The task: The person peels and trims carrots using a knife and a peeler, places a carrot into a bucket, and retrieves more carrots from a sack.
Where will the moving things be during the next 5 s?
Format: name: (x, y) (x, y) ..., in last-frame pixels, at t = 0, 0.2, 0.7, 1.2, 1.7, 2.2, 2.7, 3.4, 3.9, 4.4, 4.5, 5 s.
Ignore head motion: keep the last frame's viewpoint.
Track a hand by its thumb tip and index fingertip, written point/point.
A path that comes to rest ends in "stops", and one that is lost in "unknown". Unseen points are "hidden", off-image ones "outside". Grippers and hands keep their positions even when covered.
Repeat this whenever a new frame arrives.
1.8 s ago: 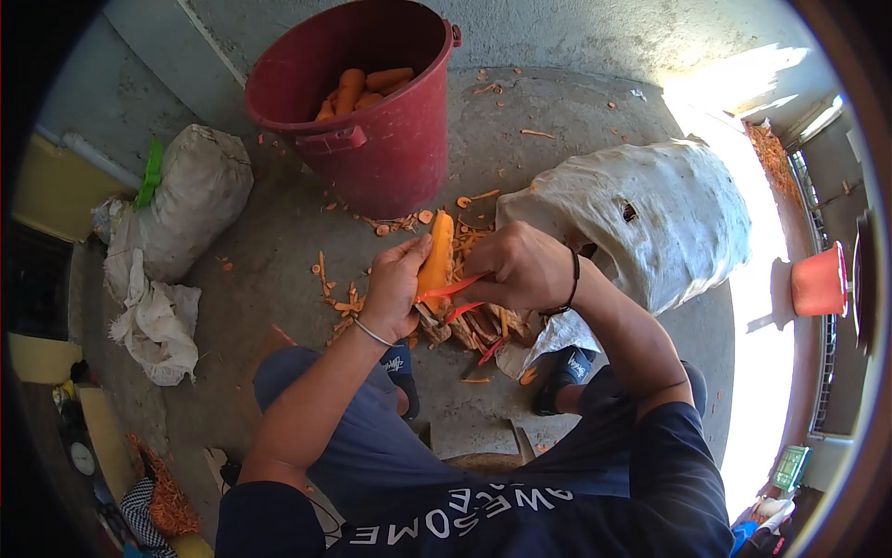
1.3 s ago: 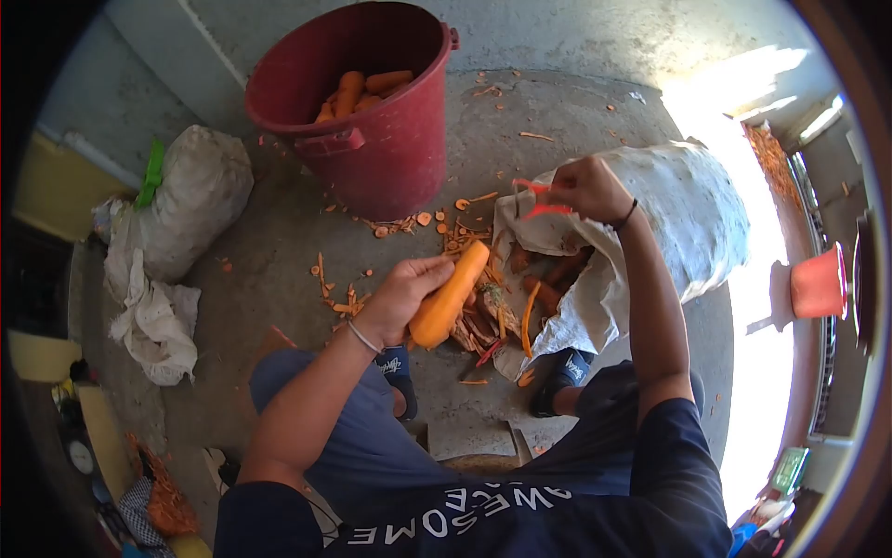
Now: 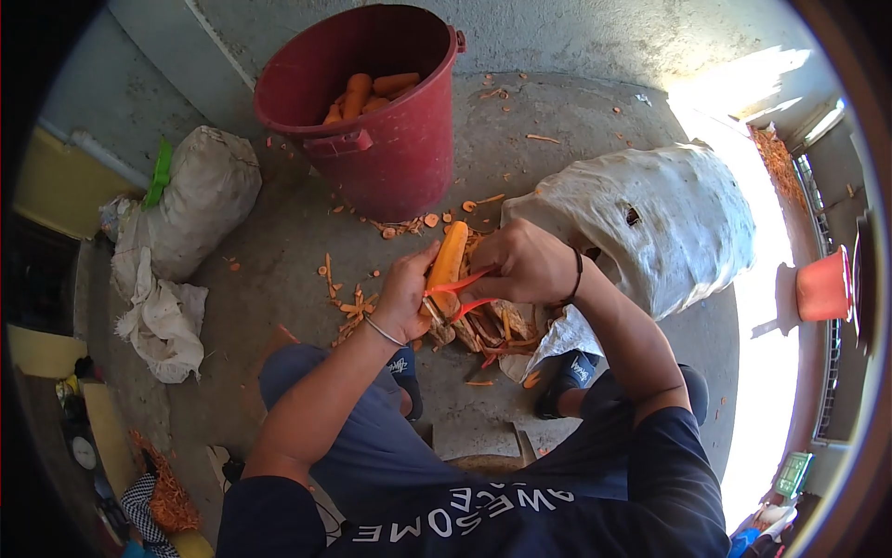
large orange carrot: (446, 271) (454, 275) (449, 275) (458, 300) (450, 271) (445, 271) (452, 288) (450, 275) (459, 293) (454, 280) (455, 289) (463, 298)
red-orange Y-shaped peeler: (460, 293) (469, 290) (497, 263) (535, 214) (467, 292) (535, 209) (496, 250) (477, 278) (507, 256) (495, 278) (485, 289) (565, 201)
left hand: (435, 241)/(464, 249) (443, 241)/(468, 254) (443, 247)/(468, 262) (452, 260)/(470, 279) (440, 243)/(464, 255) (433, 241)/(464, 258) (445, 256)/(470, 271) (439, 250)/(467, 263) (453, 266)/(477, 276) (445, 249)/(474, 267) (449, 253)/(476, 271) (454, 270)/(477, 290)
right hand: (469, 299)/(479, 280) (480, 291)/(490, 271) (497, 266)/(511, 251) (534, 211)/(545, 204) (477, 294)/(494, 274) (536, 208)/(556, 202) (506, 254)/(512, 235) (480, 284)/(492, 258) (508, 260)/(520, 240) (502, 276)/(511, 256) (491, 290)/(500, 268) (565, 202)/(579, 194)

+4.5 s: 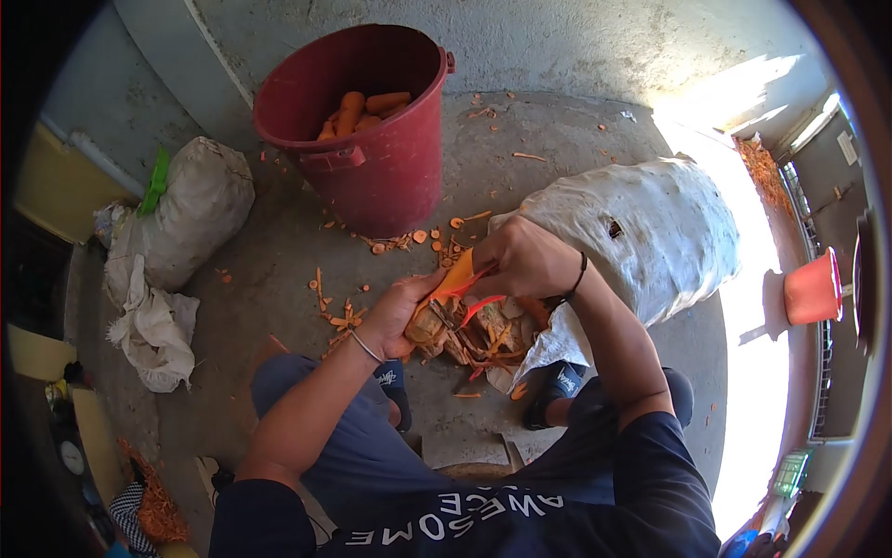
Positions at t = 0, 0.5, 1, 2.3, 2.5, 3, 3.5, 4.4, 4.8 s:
large orange carrot: (442, 296) (449, 304) (459, 308) (444, 296) (446, 295) (458, 315) (432, 276) (433, 275) (439, 244)
red-orange Y-shaped peeler: (470, 294) (545, 213) (540, 229) (530, 238) (490, 293) (540, 230) (488, 324) (471, 392) (443, 374)
left hand: (437, 262)/(462, 280) (441, 278)/(462, 296) (450, 286)/(465, 296) (438, 267)/(461, 284) (438, 266)/(463, 281) (451, 286)/(467, 302) (418, 257)/(440, 259) (428, 262)/(419, 253) (419, 255)/(425, 240)
right hand: (475, 295)/(483, 275) (545, 213)/(558, 206) (538, 235)/(554, 224) (527, 239)/(539, 226) (479, 301)/(487, 276) (535, 234)/(552, 219) (490, 320)/(494, 321) (489, 396)/(480, 392) (476, 380)/(471, 371)

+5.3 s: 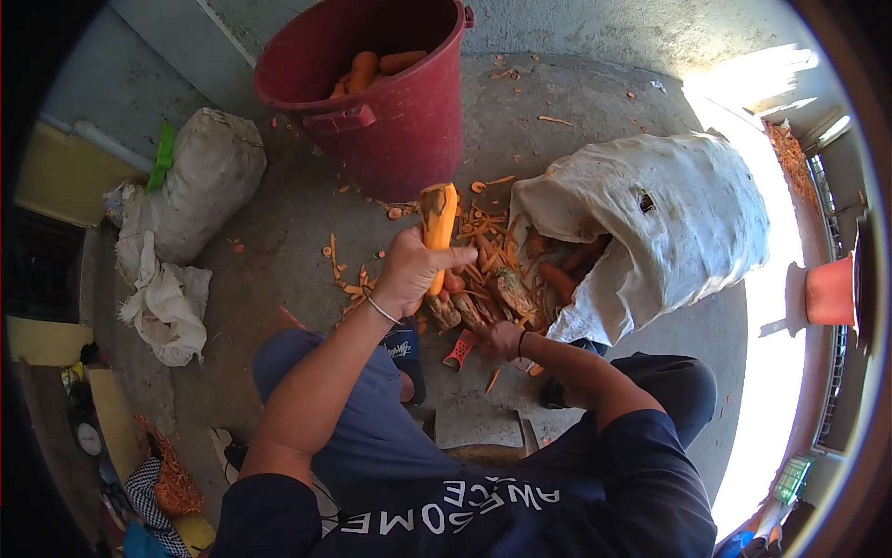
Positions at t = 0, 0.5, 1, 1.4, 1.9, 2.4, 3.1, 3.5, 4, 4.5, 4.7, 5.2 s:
large orange carrot: (438, 234) (437, 235) (442, 233) (445, 238) (437, 231) (439, 228) (456, 247) (445, 228) (450, 233) (448, 228) (452, 230) (437, 228)
small red-handled knife: hidden (495, 188) (462, 218) (490, 197) (469, 217) (446, 234) (542, 190) (482, 202) (488, 189) (478, 198) (501, 185) (457, 218)
left hand: (470, 254)/(455, 243) (456, 242)/(450, 237) (460, 247)/(458, 236) (459, 259)/(459, 242) (462, 250)/(454, 231) (453, 249)/(459, 251) (467, 269)/(469, 244) (461, 245)/(461, 227) (460, 251)/(461, 230) (462, 247)/(461, 221) (461, 254)/(461, 226) (430, 237)/(448, 233)
right hand: (478, 349)/(478, 340) (498, 202)/(495, 194) (472, 227)/(481, 219) (491, 200)/(499, 197) (477, 223)/(484, 214) (455, 244)/(469, 238) (533, 185)/(539, 197) (483, 216)/(502, 215) (490, 197)/(509, 201) (480, 212)/(504, 211) (499, 192)/(516, 195) (461, 230)/(481, 228)

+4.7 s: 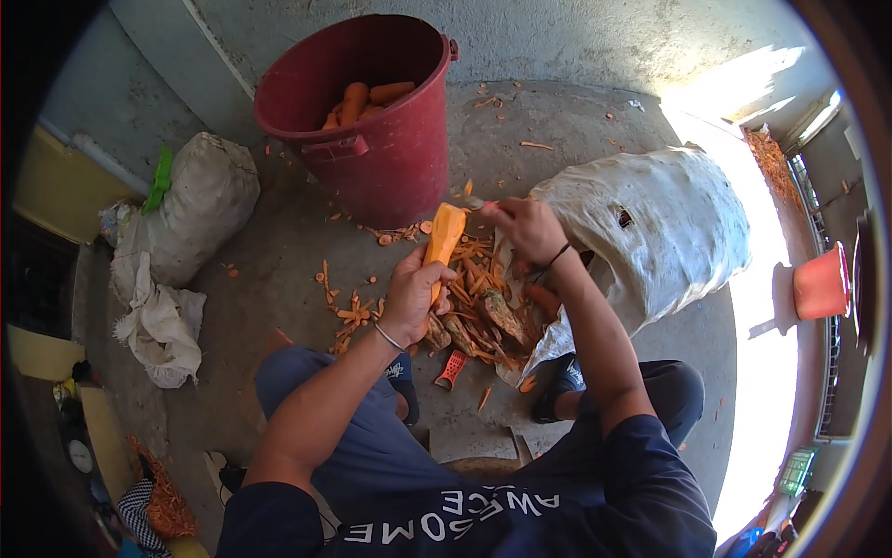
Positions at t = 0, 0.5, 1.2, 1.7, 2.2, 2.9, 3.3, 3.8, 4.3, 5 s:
large orange carrot: (440, 250) (427, 247) (433, 253) (437, 257) (433, 246) (444, 246) (450, 254) (452, 256) (438, 269) (436, 264)
small red-handled knife: (484, 206) (445, 237) (450, 239) (478, 204) (451, 247) (461, 230) (513, 178) (497, 193) (472, 213) (464, 222)
left hand: (449, 271)/(449, 246) (421, 256)/(437, 253) (424, 259)/(444, 265) (427, 267)/(447, 266) (433, 262)/(445, 250) (451, 272)/(454, 246) (457, 280)/(456, 242) (458, 285)/(453, 249) (465, 272)/(444, 236) (462, 274)/(444, 238)
right hand: (482, 214)/(498, 217) (448, 248)/(467, 247) (453, 253)/(473, 248) (481, 210)/(495, 216) (459, 252)/(477, 245) (465, 240)/(496, 238) (512, 186)/(533, 201) (481, 207)/(479, 214) (473, 231)/(476, 221) (468, 238)/(489, 236)

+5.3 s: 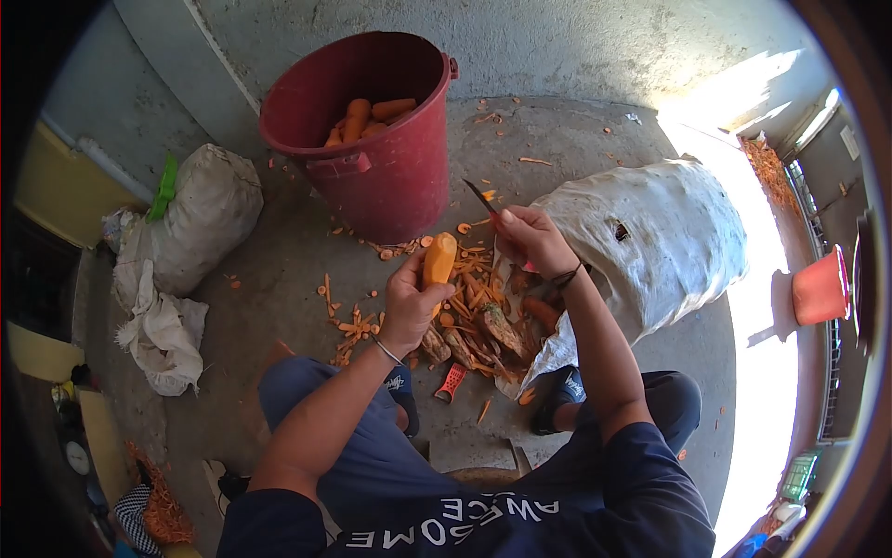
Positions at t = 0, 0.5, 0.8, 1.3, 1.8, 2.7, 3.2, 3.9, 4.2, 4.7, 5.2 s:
large orange carrot: (438, 271) (438, 281) (434, 284) (432, 293) (432, 288) (436, 294) (436, 290) (428, 263) (420, 260) (430, 272) (407, 263)
small red-handled knife: (493, 212) (461, 254) (458, 258) (466, 265) (478, 245) (472, 267) (470, 268) (466, 253) (487, 216) (494, 203) (471, 228)
left hand: (454, 281)/(442, 249) (441, 259)/(444, 253) (433, 267)/(442, 255) (437, 277)/(451, 270) (444, 274)/(453, 265) (450, 278)/(462, 270) (451, 282)/(461, 270) (444, 275)/(431, 248) (441, 271)/(420, 243) (428, 253)/(438, 237) (384, 231)/(416, 238)
right hand: (503, 207)/(495, 234) (466, 264)/(477, 257) (463, 268)/(478, 256) (476, 278)/(483, 265) (484, 254)/(490, 253) (480, 281)/(491, 266) (475, 280)/(487, 267) (473, 258)/(488, 253) (487, 228)/(493, 236) (491, 209)/(492, 231) (476, 232)/(477, 246)

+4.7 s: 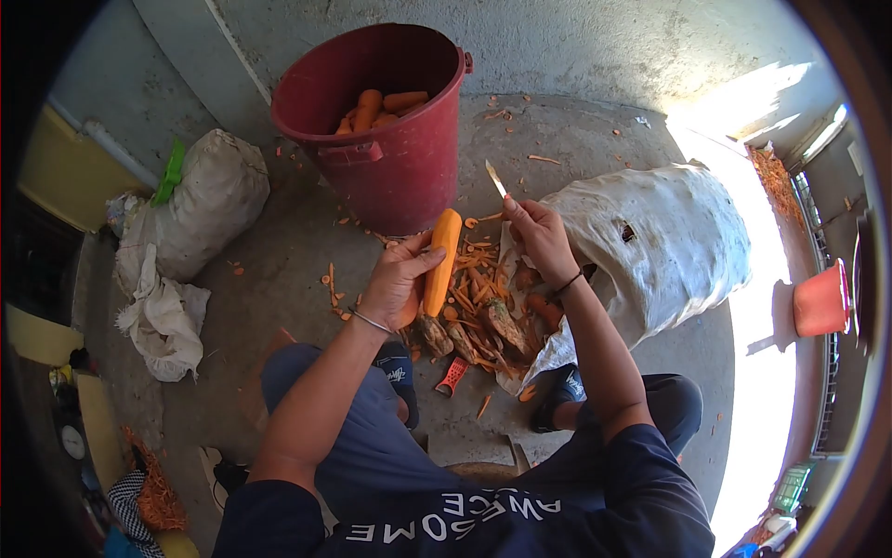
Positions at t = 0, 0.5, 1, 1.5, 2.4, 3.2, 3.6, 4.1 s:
large orange carrot: (440, 262) (417, 253) (431, 266) (433, 269) (438, 272) (437, 273) (437, 274) (449, 257)
small red-handled knife: (506, 197) (483, 220) (450, 265) (453, 260) (463, 255) (460, 249) (483, 233) (508, 215)
left hand: (440, 243)/(449, 228) (396, 220)/(427, 228) (411, 229)/(443, 239) (412, 232)/(445, 246) (417, 228)/(450, 246) (420, 234)/(448, 245) (419, 230)/(449, 244) (375, 214)/(416, 223)
right hand: (504, 203)/(503, 225) (488, 225)/(488, 239) (455, 277)/(470, 270) (456, 270)/(471, 266) (465, 265)/(485, 263) (464, 260)/(479, 258) (492, 211)/(488, 226) (486, 229)/(475, 241)

